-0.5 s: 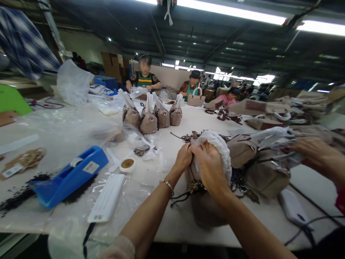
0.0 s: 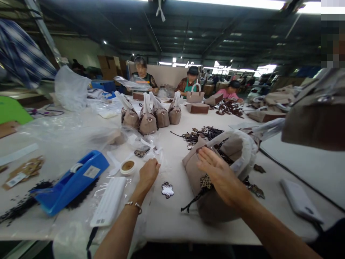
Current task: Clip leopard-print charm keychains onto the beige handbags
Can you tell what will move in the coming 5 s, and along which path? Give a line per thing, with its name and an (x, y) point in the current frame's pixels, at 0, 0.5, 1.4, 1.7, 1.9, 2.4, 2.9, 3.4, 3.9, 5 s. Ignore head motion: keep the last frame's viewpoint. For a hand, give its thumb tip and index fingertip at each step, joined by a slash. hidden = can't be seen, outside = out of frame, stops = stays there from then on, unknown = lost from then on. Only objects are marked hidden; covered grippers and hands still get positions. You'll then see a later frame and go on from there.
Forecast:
leopard-print charm keychain with black cord: (205, 182) (203, 176) (206, 178) stops
small clear plastic wrapper: (156, 157) (156, 157) (156, 157) (156, 157) (156, 157) (156, 155) (153, 167) (157, 178) (159, 174) (157, 164)
left hand: (159, 165)/(158, 167) (167, 162)/(160, 160) (157, 164)/(153, 163) (155, 164)/(153, 166) (155, 164)/(154, 168) (157, 161)/(154, 165) (159, 160)/(157, 165) (162, 163)/(161, 166) (160, 162)/(156, 163) (203, 225)/(203, 240)
right hand: (198, 161)/(199, 147) (210, 209)/(203, 204) unknown

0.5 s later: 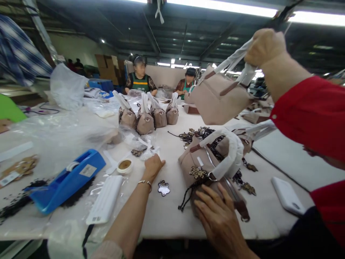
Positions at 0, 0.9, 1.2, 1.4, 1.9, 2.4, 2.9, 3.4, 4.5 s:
small clear plastic wrapper: (155, 153) (155, 153) (155, 153) (155, 153) (154, 154) (151, 166) (154, 176) (156, 172) (154, 162)
left hand: (164, 161)/(157, 159) (154, 162)/(150, 162) (153, 162)/(151, 165) (152, 162)/(151, 166) (154, 160)/(151, 164) (157, 158)/(154, 164) (159, 162)/(158, 165) (158, 161)/(154, 162) (196, 219)/(196, 233)

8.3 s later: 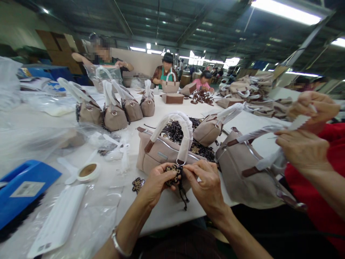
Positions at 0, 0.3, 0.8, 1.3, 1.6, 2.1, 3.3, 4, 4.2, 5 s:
beige handbag with white-wrapped handles: (169, 160) (168, 160) (169, 161) (168, 160) (167, 158) (166, 159) (164, 163) (166, 166) (166, 166) (162, 168)
leopard-print charm keychain with black cord: (174, 176) (172, 176) (174, 178) (174, 174) (177, 175) (178, 175) (176, 173) (179, 180) (178, 181) (177, 185)
left hand: (179, 171)/(178, 168) (178, 172)/(177, 169) (179, 173)/(179, 171) (179, 173)/(181, 172) (177, 165)/(176, 173) (170, 158)/(170, 163) (168, 164)/(172, 156) (178, 168)/(178, 156) (178, 168)/(178, 157) (180, 166)/(180, 171)
right hand: (186, 168)/(183, 169) (185, 169)/(182, 170) (187, 171)/(183, 171) (181, 169)/(179, 169) (179, 170)/(178, 171) (182, 164)/(180, 165) (185, 164)/(182, 166) (183, 165)/(178, 168) (181, 165)/(178, 167) (184, 165)/(183, 164)

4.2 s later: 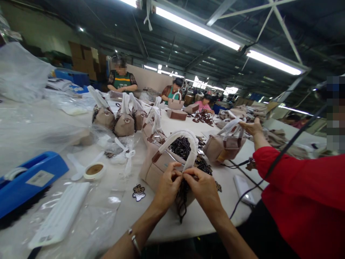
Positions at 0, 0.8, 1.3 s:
beige handbag with white-wrapped handles: (172, 173) (170, 173) (175, 179)
left hand: (182, 177)/(183, 167) (184, 174)/(184, 179) (185, 169)/(186, 172)
right hand: (185, 174)/(182, 175) (189, 173)/(188, 173) (193, 173)/(185, 171)

